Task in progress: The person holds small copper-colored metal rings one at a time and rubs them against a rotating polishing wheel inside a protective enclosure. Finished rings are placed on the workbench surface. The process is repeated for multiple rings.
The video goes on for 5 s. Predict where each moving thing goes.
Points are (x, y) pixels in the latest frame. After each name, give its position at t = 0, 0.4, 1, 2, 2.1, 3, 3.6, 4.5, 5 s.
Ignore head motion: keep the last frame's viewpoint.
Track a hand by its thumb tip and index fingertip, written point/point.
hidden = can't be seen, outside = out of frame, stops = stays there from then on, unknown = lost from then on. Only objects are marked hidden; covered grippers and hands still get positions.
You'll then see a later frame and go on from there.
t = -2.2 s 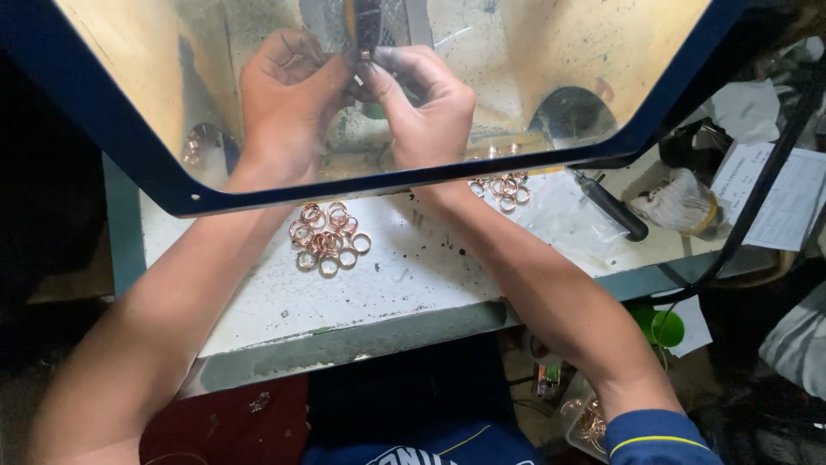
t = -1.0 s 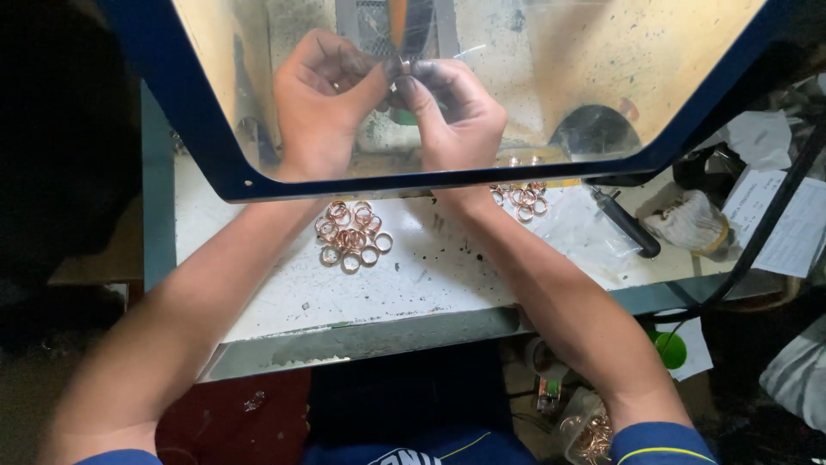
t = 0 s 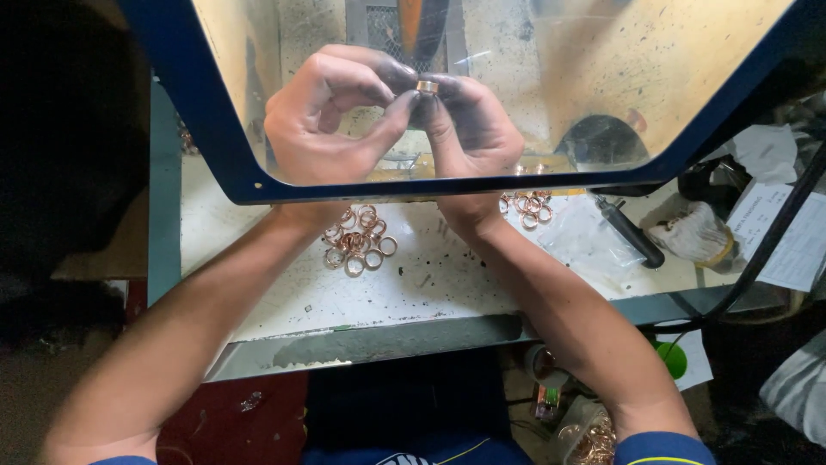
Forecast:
copper ring: (427, 87) (422, 76) (414, 74) (414, 72) (417, 70) (417, 72) (457, 146) hidden hidden
copper ring: (387, 247) (387, 247) (387, 247) (387, 247) (387, 247) (387, 247) (387, 247) (382, 245) (396, 171)
left hand: (415, 97)/(389, 95) (414, 74)/(373, 63) (405, 71)/(386, 68) (405, 69)/(398, 55) (407, 70)/(405, 47) (409, 73)/(398, 66) (396, 87)/(383, 89) (384, 82)/(376, 80) (396, 94)/(375, 98)
right hand: (425, 103)/(431, 80) (419, 97)/(421, 81) (410, 83)/(416, 76) (411, 79)/(414, 75) (414, 77)/(413, 73) (409, 86)/(415, 71) (449, 158)/(453, 152) (384, 259)/(384, 243) (401, 206)/(395, 195)

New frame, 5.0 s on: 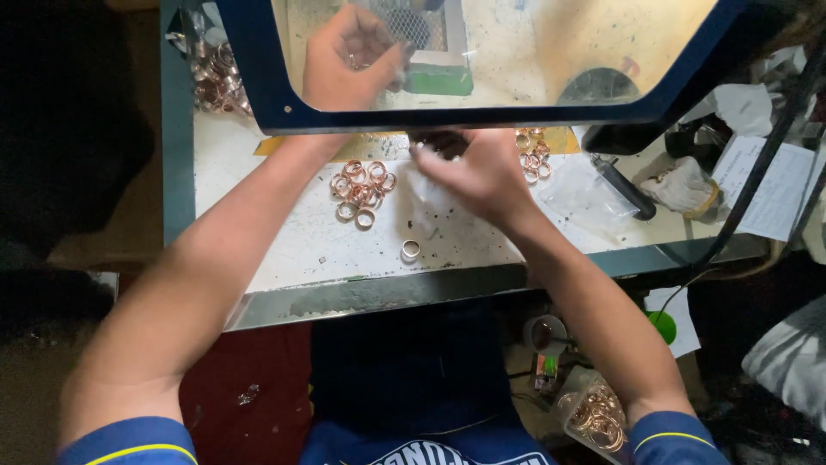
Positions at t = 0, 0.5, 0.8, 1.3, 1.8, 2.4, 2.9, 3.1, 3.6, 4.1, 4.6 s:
copper ring: (406, 124) (421, 43) (424, 42) (414, 28) (414, 16) (415, 15) (425, 27) (421, 19) (410, 12) (419, 24) (408, 10)
left hand: (409, 43)/(389, 47) (413, 55)/(411, 32) (414, 49)/(415, 29) (419, 35)/(410, 17) (410, 18)/(404, 3) (409, 23)/(407, 8) (419, 28)/outside (424, 22)/outside (408, 18)/outside (422, 28)/outside (411, 13)/outside
right hand: (415, 152)/(407, 143) (419, 32)/(422, 24) (424, 41)/(432, 25) (419, 34)/(420, 23) (414, 20)/(412, 21) (421, 24)/(419, 17) (429, 35)/(433, 13) (429, 28)/(419, 20) (422, 17)/(410, 25) (430, 36)/(425, 24) (421, 13)/(410, 21)

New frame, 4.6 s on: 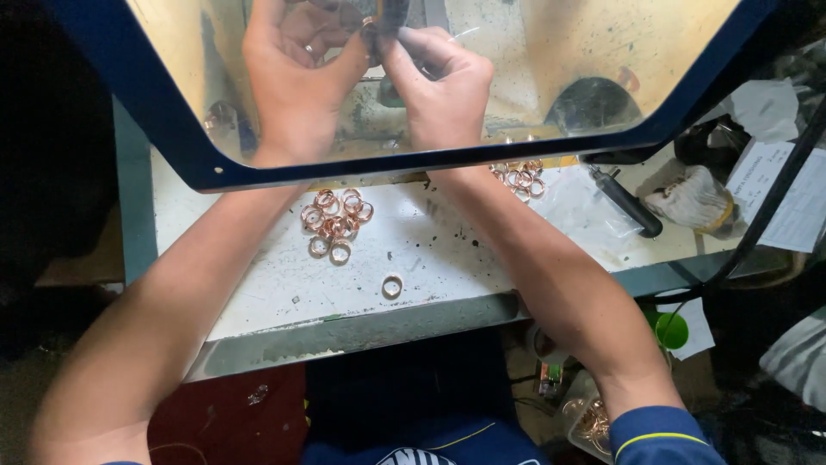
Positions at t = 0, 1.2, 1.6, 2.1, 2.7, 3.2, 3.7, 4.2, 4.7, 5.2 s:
copper ring: (369, 25) (375, 31) (390, 41) (382, 33) (392, 34) (405, 33) (381, 36) (389, 47) (388, 35) (379, 35)
left hand: (372, 29)/outside (376, 38)/(325, 13) (380, 53)/(331, 14) (378, 37)/(323, 22) (384, 41)/(324, 30) (390, 41)/(340, 48) (374, 39)/(321, 45) (374, 61)/(318, 54) (379, 45)/(328, 34) (372, 36)/(338, 36)
right hand: (379, 32)/(371, 39) (382, 40)/(379, 37) (398, 54)/(401, 34) (389, 45)/(387, 31) (395, 43)/(393, 30) (406, 36)/(404, 24) (387, 37)/(380, 31) (390, 70)/(387, 41) (394, 44)/(380, 44) (380, 33)/(376, 66)

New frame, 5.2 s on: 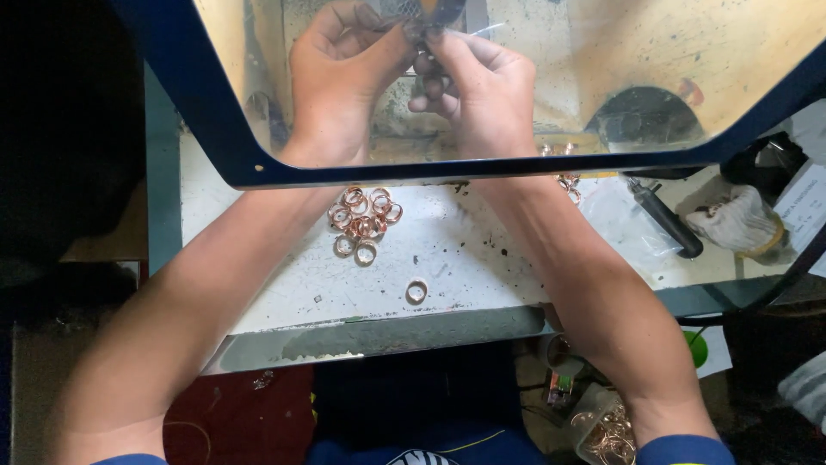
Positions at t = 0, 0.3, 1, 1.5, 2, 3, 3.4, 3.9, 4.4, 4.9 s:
copper ring: (425, 31) (437, 29) (413, 20) (429, 48) (439, 41) (422, 36) (441, 62) (440, 37) (437, 34) (412, 39)
left hand: (418, 32)/(381, 30) (426, 32)/(394, 31) (397, 35)/outside (404, 54)/(410, 20) (427, 50)/(433, 26) (406, 43)/(409, 14) (425, 81)/(433, 46) (431, 45)/(421, 23) (422, 38)/(411, 14) (383, 26)/(392, 10)
right hand: (426, 29)/(418, 63) (433, 36)/(425, 66) (421, 35)/(403, 46) (446, 58)/(432, 63) (460, 48)/(435, 45) (424, 64)/(415, 27) (455, 76)/(451, 49) (437, 50)/(425, 54) (437, 28)/(435, 42) (412, 50)/(409, 75)

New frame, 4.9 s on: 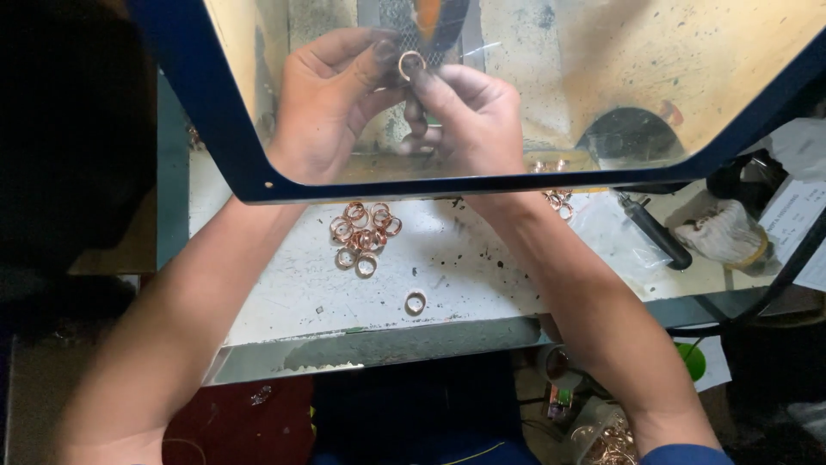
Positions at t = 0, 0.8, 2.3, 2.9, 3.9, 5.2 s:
copper ring: (412, 66) (433, 67) (433, 63) (409, 59) (388, 73) (394, 76)
green polishing compound bar: hidden hidden (426, 113) (426, 113) (428, 82) hidden
left hand: (385, 54)/(394, 40) (414, 65)/(423, 55) (427, 68)/(389, 49) (411, 54)/(384, 53) (385, 66)/(373, 39) (386, 72)/(393, 65)
right hand: (412, 76)/(409, 98) (446, 70)/(423, 70) (437, 74)/(434, 61) (417, 62)/(423, 65) (420, 107)/(436, 62) (412, 107)/(420, 78)

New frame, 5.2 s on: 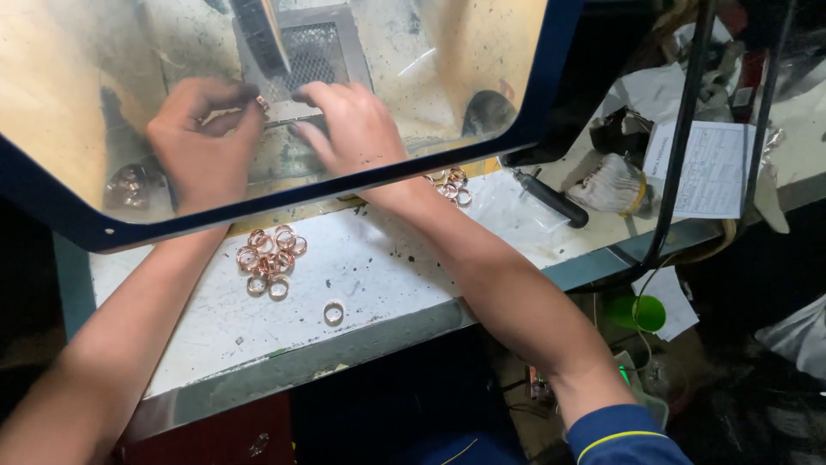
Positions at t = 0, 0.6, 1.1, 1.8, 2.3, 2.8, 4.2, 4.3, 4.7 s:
copper ring: (261, 102) (277, 81) (265, 81) (268, 98) (275, 81) (254, 74) (253, 78) (258, 84) (269, 95)
left hand: (254, 100)/(254, 92) (274, 80)/(255, 89) (258, 75)/(197, 70) (258, 102)/(210, 101) (269, 83)/(222, 76) (255, 83)/(208, 88) (253, 86)/(204, 70) (253, 88)/(200, 68) (259, 89)/(199, 90)
right hand: (293, 126)/(296, 98) (278, 93)/(282, 72) (275, 87)/(274, 74) (275, 105)/(275, 88) (282, 92)/(285, 75) (265, 90)/(268, 73) (265, 93)/(269, 76) (270, 98)/(267, 85) (272, 109)/(273, 89)

